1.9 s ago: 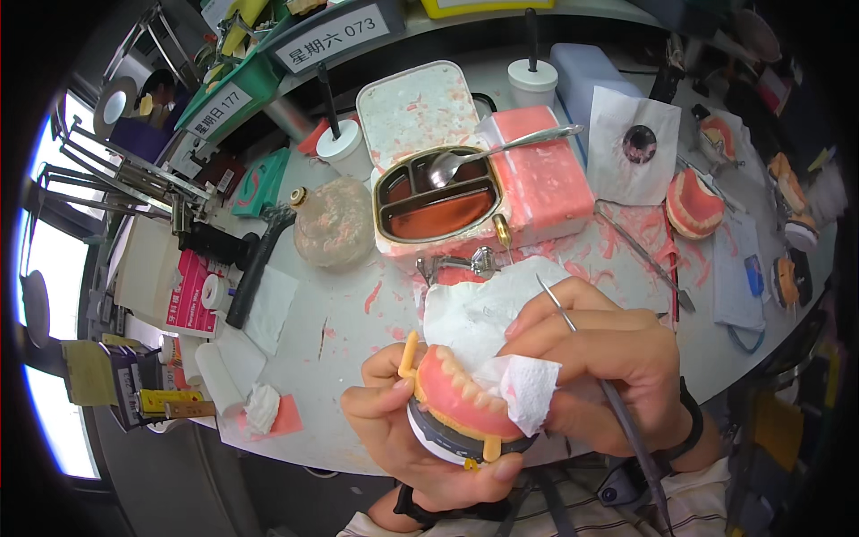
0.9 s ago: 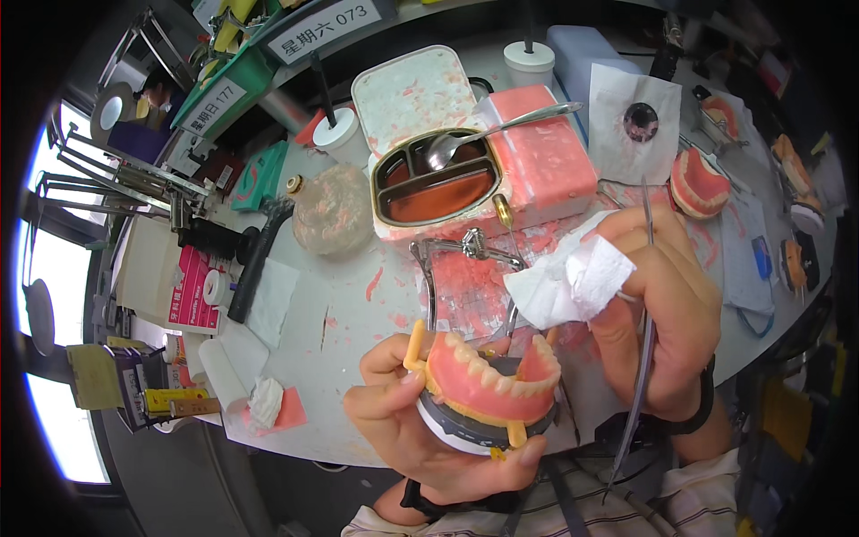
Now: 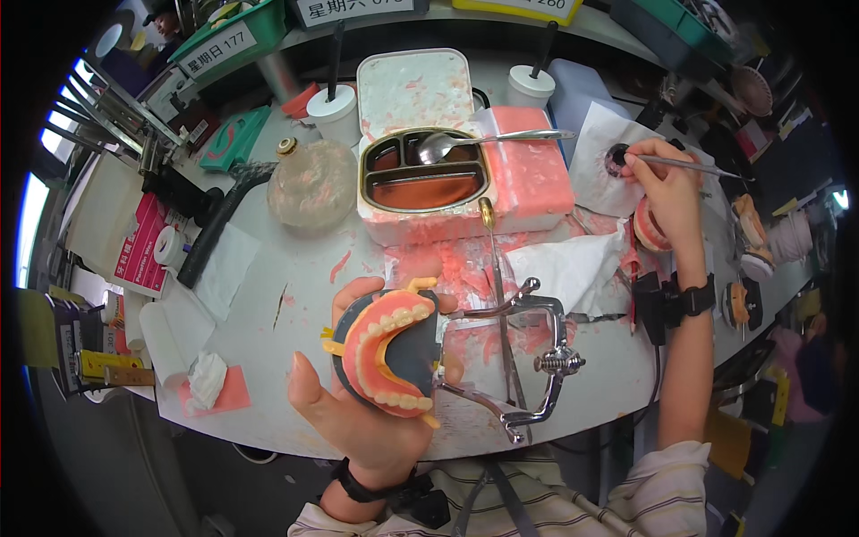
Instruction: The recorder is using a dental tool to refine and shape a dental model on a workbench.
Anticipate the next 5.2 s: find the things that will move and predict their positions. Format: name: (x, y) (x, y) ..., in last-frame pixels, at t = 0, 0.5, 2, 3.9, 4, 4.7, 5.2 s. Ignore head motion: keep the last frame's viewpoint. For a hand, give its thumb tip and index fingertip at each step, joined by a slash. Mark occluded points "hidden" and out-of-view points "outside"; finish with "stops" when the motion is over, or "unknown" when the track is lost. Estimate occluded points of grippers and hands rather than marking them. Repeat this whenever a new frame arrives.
pink wax denture model on metal articulator: (392, 352) (432, 366) (434, 368) (428, 371) (432, 370) (432, 373) (439, 375)
metal wax carving tool: (685, 164) (699, 201) (630, 416) (608, 414) (610, 415) (614, 415) (602, 413)
left hand: (286, 350)/(367, 267) (536, 417)/(407, 304) (513, 405)/(421, 325) (517, 408)/(438, 334) stops
right hand: (625, 157)/(626, 158) (629, 199)/(622, 214) (508, 413)/(515, 401) stops

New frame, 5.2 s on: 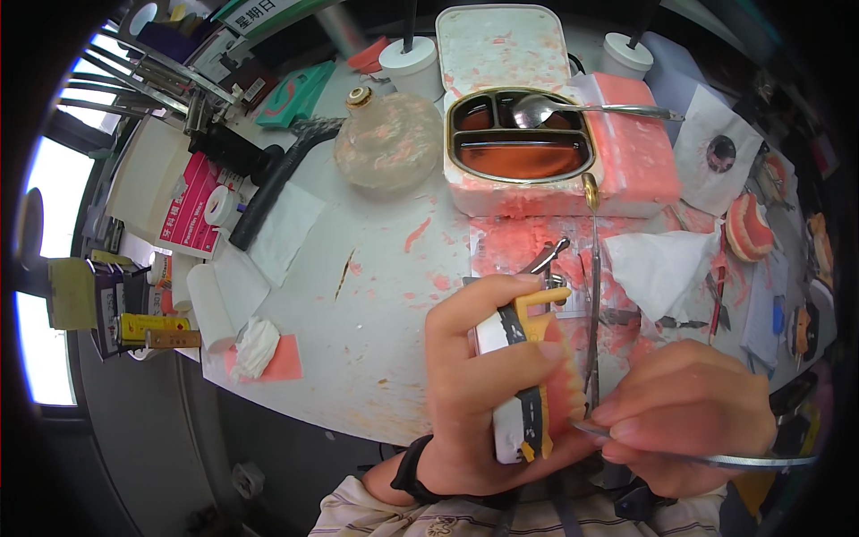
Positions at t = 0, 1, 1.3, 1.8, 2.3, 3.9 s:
metal wax carving tool: (698, 458) (712, 464) (712, 466) (731, 452) (721, 451) (702, 461)
left hand: (604, 427)/(551, 341) (586, 401)/(551, 342) (596, 398)/(555, 338) (618, 422)/(543, 334) (603, 416)/(553, 335) (605, 413)/(566, 336)
right hand: (596, 443)/(613, 428) (601, 440)/(619, 426) (600, 440)/(620, 421) (635, 432)/(656, 417) (612, 437)/(633, 418) (606, 435)/(629, 423)

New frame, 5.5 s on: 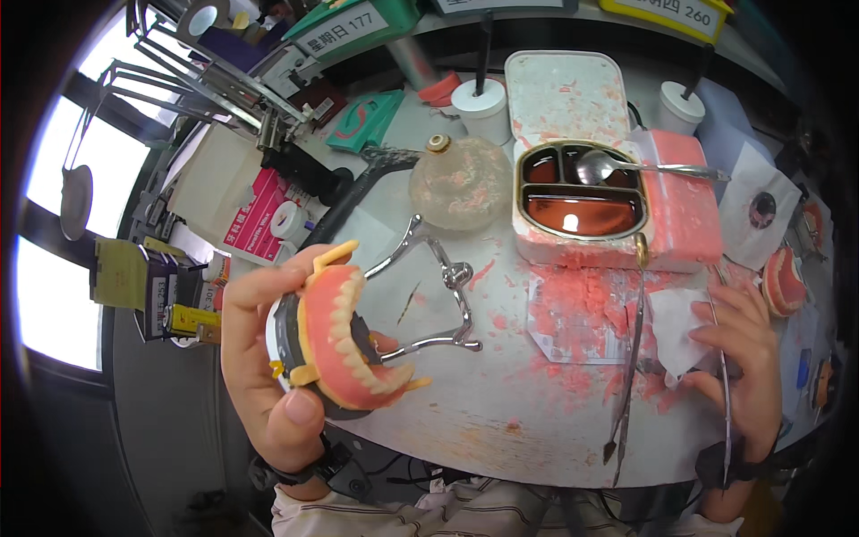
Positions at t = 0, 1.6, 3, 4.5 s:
pink wax denture model on metal articulator: (336, 342) (400, 123) (589, 425) (273, 206)
metal wax carving tool: (725, 383) hidden (695, 448) (714, 414)
white wiping tissue: (679, 332) (717, 345) (631, 377) (707, 324)
left hand: (304, 403)/(280, 258) (413, 168)/(384, 55) (621, 467)/(525, 414) (390, 338)/(280, 124)
right hand: (694, 365)/(705, 329) (742, 364)/(737, 355) (638, 426)/(659, 419) (707, 445)/(686, 387)

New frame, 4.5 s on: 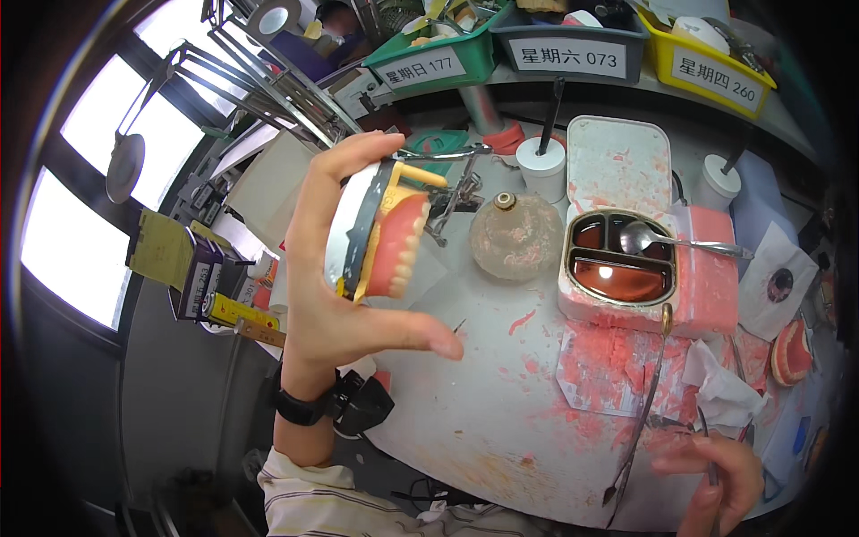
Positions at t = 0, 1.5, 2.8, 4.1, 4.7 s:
pink wax denture model on metal articulator: (378, 231) (363, 312) (564, 435) (582, 430) (578, 430)
metal wax carving tool: (710, 463) (823, 348) (742, 467) (673, 527) (699, 514)
left hand: (462, 361)/(388, 156) (438, 421)/(319, 196) (625, 494)/(571, 374) (618, 463)/(589, 378) (612, 455)/(582, 376)
right hand: (700, 489)/(691, 438) (796, 328)/(789, 316) (646, 486)/(674, 460) (619, 476)/(636, 471) (610, 471)/(635, 467)

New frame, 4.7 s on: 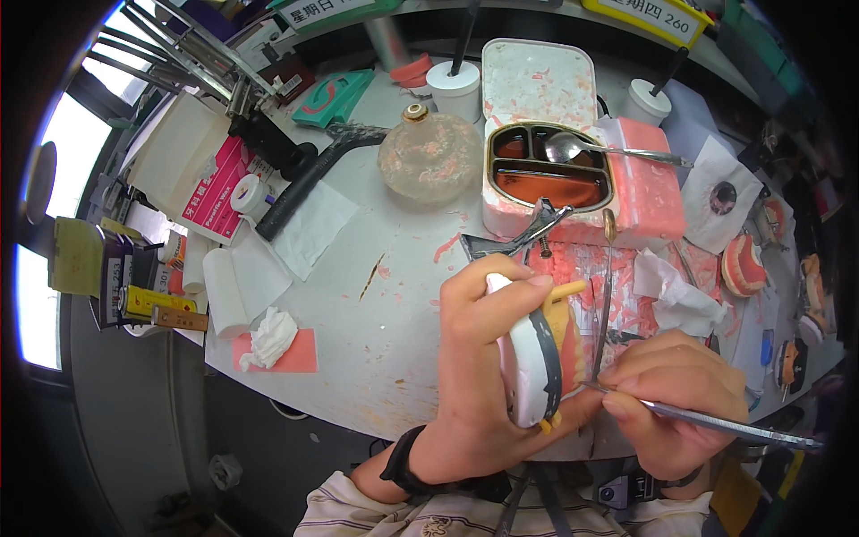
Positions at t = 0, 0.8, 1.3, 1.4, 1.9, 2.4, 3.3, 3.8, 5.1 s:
pink wax denture model on metal articulator: (542, 352) (536, 352) (545, 356) (546, 356) (547, 359) (547, 357) (543, 370) (534, 367) (413, 314)
metal wax carving tool: (709, 422) (721, 388) (706, 421) (706, 423) (702, 422) (699, 427) (713, 384) (726, 385) (756, 339)
left hand: (584, 377)/(539, 280) (600, 381)/(528, 273) (588, 392)/(544, 285) (590, 392)/(546, 285) (589, 392)/(544, 292) (596, 383)/(549, 288) (592, 387)/(556, 300) (599, 401)/(555, 299) (280, 296)/(382, 230)
right hand: (591, 393)/(620, 382) (628, 398)/(646, 376) (597, 408)/(614, 386) (600, 413)/(614, 391) (593, 414)/(609, 393) (602, 389)/(619, 377) (602, 398)/(611, 386) (630, 407)/(647, 390) (675, 319)/(679, 321)

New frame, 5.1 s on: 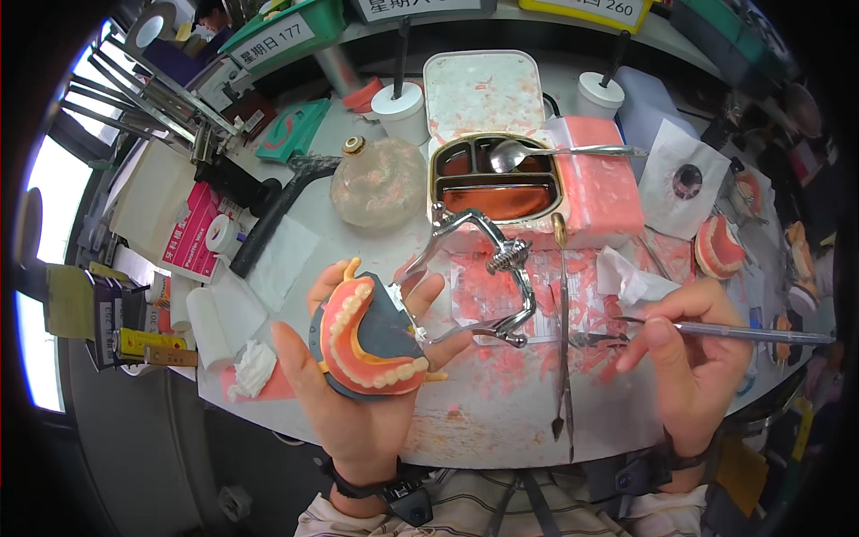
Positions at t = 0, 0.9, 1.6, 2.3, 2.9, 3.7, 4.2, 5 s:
pink wax denture model on metal articulator: (369, 338) (200, 273) (339, 111) (341, 112) (181, 316) (473, 383) (496, 376) (496, 374)
metal wax carving tool: (727, 332) (699, 361) (674, 364) (695, 367) (766, 210) (729, 369) (680, 442) (678, 423)
left hand: (248, 331)/(336, 262) (117, 328)/(188, 196) (387, 185)/(341, 62) (378, 177)/(345, 68) (87, 349)/(164, 213) (561, 441)/(444, 287) (555, 413)/(480, 300) (563, 409)/(481, 299)
right hand: (633, 320)/(639, 321) (639, 344)/(654, 338) (628, 350)/(624, 337) (647, 369)/(629, 333) (710, 194)/(708, 198) (633, 360)/(643, 342) (560, 433)/(576, 413) (568, 420)/(589, 399)

